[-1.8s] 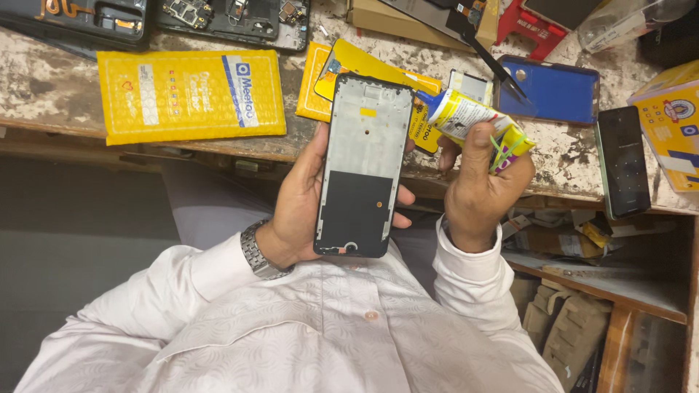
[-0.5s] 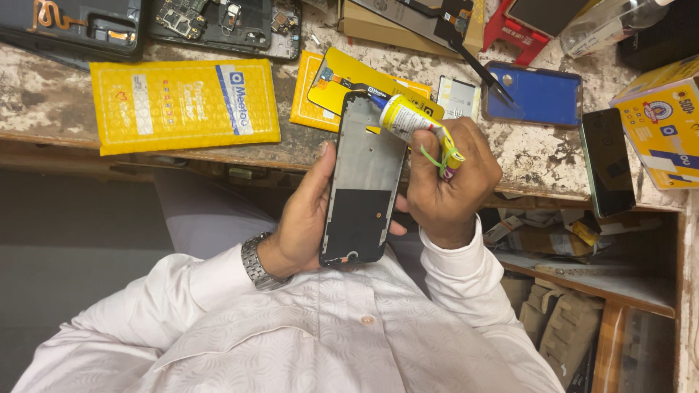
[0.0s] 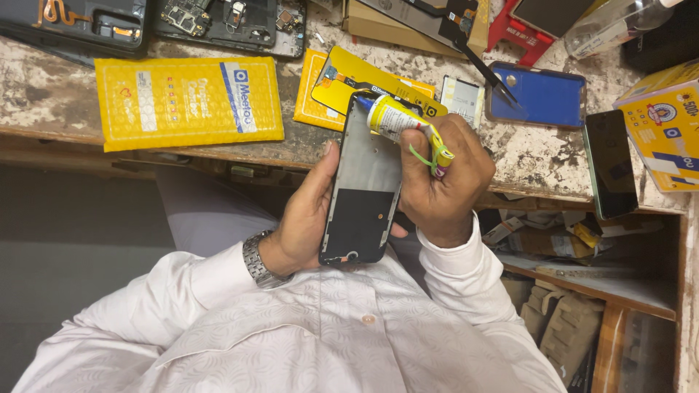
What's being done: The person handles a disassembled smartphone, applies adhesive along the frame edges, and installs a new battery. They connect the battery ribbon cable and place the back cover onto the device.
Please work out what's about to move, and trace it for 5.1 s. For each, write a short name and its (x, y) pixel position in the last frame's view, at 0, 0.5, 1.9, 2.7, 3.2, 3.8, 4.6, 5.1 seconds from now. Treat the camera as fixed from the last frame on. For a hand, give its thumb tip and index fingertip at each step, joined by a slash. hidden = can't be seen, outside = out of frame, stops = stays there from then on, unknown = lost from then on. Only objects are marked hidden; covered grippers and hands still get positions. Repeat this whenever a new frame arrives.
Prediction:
black and silver phone frame: (366, 180) (364, 180) (364, 172) (359, 165) (355, 163) (347, 134) (333, 115) (324, 99)
yellow glue tube with blue nozzle: (402, 123) (400, 126) (388, 133) (372, 147) (363, 154) (352, 163) (341, 184) (338, 194)
left hand: (326, 146)/(396, 176) (325, 145)/(394, 175) (321, 139)/(386, 160) (317, 128)/(370, 130) (309, 120)/(363, 114) (298, 108)/(363, 104) (276, 82)/(350, 79) (270, 72)/(348, 75)
right hand: (407, 128)/(419, 131) (405, 132)/(417, 135) (392, 137)/(406, 141) (379, 151)/(394, 150) (370, 157)/(385, 159) (360, 168)/(374, 166) (347, 187)/(359, 186) (343, 196)/(355, 195)

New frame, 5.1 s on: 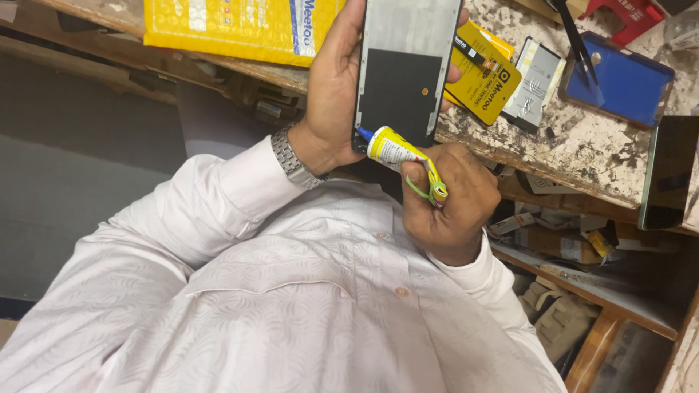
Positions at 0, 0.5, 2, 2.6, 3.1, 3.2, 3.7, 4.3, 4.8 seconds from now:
black and silver phone frame: (406, 44) (404, 30) (393, 25) (391, 14) (424, 110) (426, 120) (425, 131) stops
yellow glue tube with blue nozzle: (399, 154) (399, 164) (419, 168) (443, 160) (599, 97) (578, 84) (524, 73) (513, 73) (523, 76)
left hand: outside/(443, 19) outside/(435, 13) outside/(421, 9) outside/(422, 0) (374, 45)/(474, 77) (379, 58)/(473, 85) (384, 80)/(461, 116) (386, 85)/(461, 122) (388, 86)/(464, 124)
right hand: (405, 157)/(415, 158) (406, 166)/(417, 170) (423, 171)/(433, 174) (457, 168)/(461, 173) (614, 111)/(604, 99) (590, 101)/(583, 93) (521, 85)/(546, 70) (512, 81)/(532, 69) (523, 86)/(544, 74)

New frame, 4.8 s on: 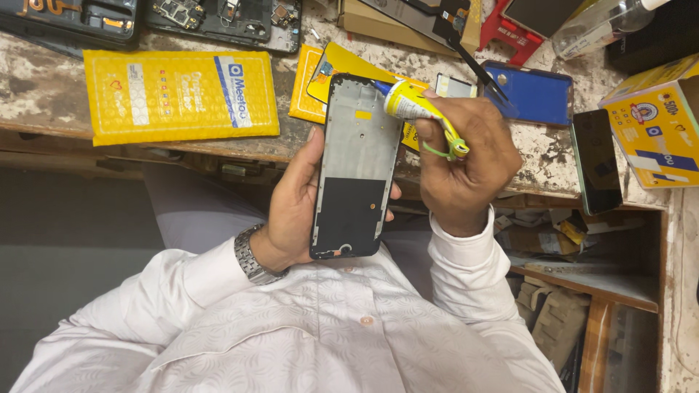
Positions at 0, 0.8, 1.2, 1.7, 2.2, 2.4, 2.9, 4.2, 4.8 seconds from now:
black and silver phone frame: (358, 167) (354, 166) (352, 165) (350, 163) (370, 178) (370, 176) (370, 173) (369, 166) (358, 151)
yellow glue tube with blue nozzle: (416, 106) (423, 105) (425, 106) (431, 106) (439, 105) (441, 105) (433, 105) (419, 117) (412, 122)
left hand: (312, 133)/(387, 152) (306, 131)/(383, 149) (303, 129)/(381, 144) (302, 129)/(380, 143) (340, 174)/(383, 145) (342, 175)/(383, 145) (347, 181)/(382, 143) (354, 183)/(373, 127) (345, 167)/(359, 111)
right hand: (419, 114)/(432, 101) (425, 112)/(438, 100) (425, 112)/(440, 100) (432, 112)/(446, 99) (441, 111)/(456, 102) (442, 112)/(456, 103) (436, 112)/(450, 102) (424, 125)/(436, 118) (418, 129)/(429, 121)

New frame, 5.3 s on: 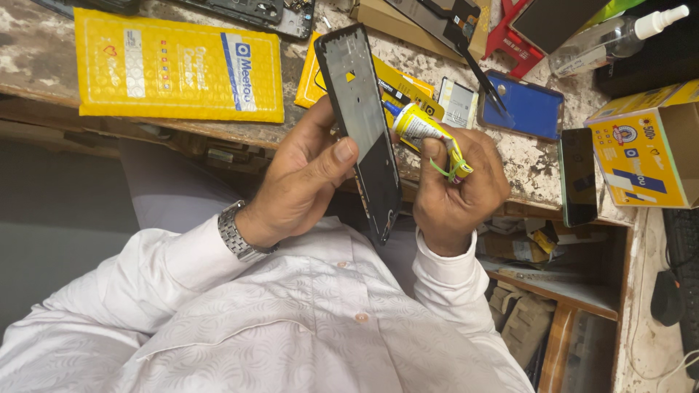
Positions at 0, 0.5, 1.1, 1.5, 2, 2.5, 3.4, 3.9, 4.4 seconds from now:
black and silver phone frame: (364, 131) (356, 116) (351, 100) (345, 89) (335, 81) (322, 79) stops
yellow glue tube with blue nozzle: (423, 128) (421, 132) (421, 139) (421, 144) (419, 151) (420, 157) (428, 164) (428, 169) (425, 177)
left hand: (345, 147)/(363, 95) (338, 136)/(355, 84) (332, 117)/(348, 75) (323, 104)/(340, 60) (310, 93)/(328, 49) (292, 94)/(309, 48) (294, 107)/(318, 39) (294, 114)/(322, 43) (292, 116)/(320, 45)
right hand: (429, 135)/(442, 127) (425, 141)/(440, 133) (425, 146)/(441, 138) (424, 152)/(438, 144) (422, 158)/(435, 149) (421, 163)/(436, 154) (430, 168)/(441, 158) (430, 174)/(440, 166) (426, 182)/(438, 171)

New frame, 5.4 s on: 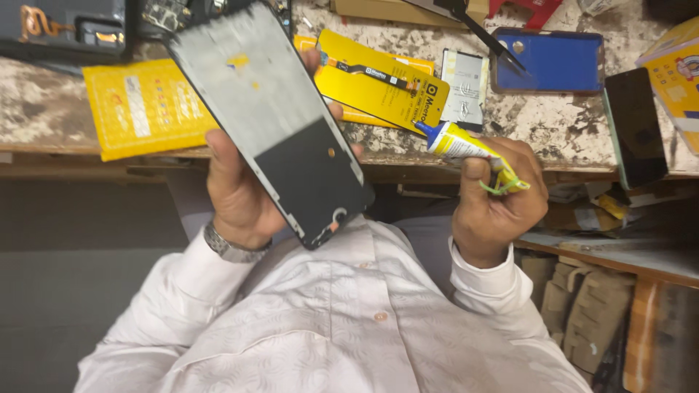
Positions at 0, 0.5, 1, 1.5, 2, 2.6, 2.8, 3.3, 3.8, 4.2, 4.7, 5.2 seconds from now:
black and silver phone frame: (275, 129) (307, 156) (311, 156) (313, 157) (307, 159) (313, 161) (314, 164) (334, 173) (333, 168) (289, 138) (265, 113) (264, 119)
yellow glue tube with blue nozzle: (464, 147) (446, 134) (429, 137) (422, 138) (427, 138) (428, 140) (429, 139) (445, 139) (444, 133) (589, 111) (544, 134) (546, 145)
left hand: (209, 138)/(283, 54) (245, 160)/(330, 80) (249, 162)/(335, 79) (253, 165)/(340, 83) (252, 173)/(331, 82) (257, 174)/(338, 85) (266, 184)/(336, 84) (295, 208)/(353, 84) (298, 189)/(361, 98) (235, 149)/(310, 71) (186, 112)/(282, 58) (181, 111)/(281, 56)
right hand: (467, 154)/(474, 146) (439, 147)/(443, 127) (433, 149)/(437, 129) (431, 149)/(436, 129) (427, 152)/(436, 134) (429, 154)/(435, 134) (431, 153)/(438, 133) (439, 154)/(448, 134) (425, 146)/(429, 128) (553, 118)/(573, 105) (578, 135)/(588, 129) (579, 145)/(588, 138)

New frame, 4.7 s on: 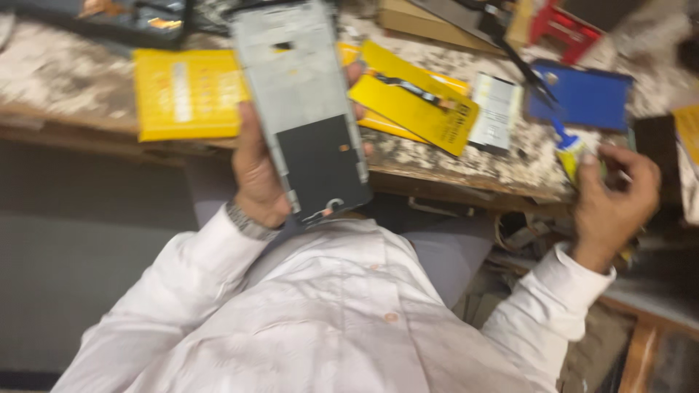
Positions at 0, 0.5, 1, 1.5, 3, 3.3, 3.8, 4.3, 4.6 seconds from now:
black and silver phone frame: (304, 111) (302, 118) (331, 160) (343, 201) (260, 132) (256, 136) (252, 132) (252, 128) (260, 124)
yellow-backed replacement screen with ribbon cable: (414, 97) (414, 97) (414, 97) (414, 97) (415, 98) (454, 61) (478, 59) (539, 54) (537, 141)
left hand: (234, 104)/(323, 62) (228, 102)/(323, 60) (291, 102)/(370, 125) (341, 138)/(376, 159) (297, 200)/(280, 100) (293, 200)/(274, 102) (284, 195)/(263, 92) (280, 191)/(263, 77) (288, 189)/(273, 75)
right hand: (592, 161)/(602, 156) (591, 171)/(601, 165) (483, 185)/(566, 117) (389, 226)/(377, 148) (450, 158)/(481, 88) (484, 106)/outside (456, 98)/outside (444, 130)/(516, 31) (431, 227)/(502, 99)

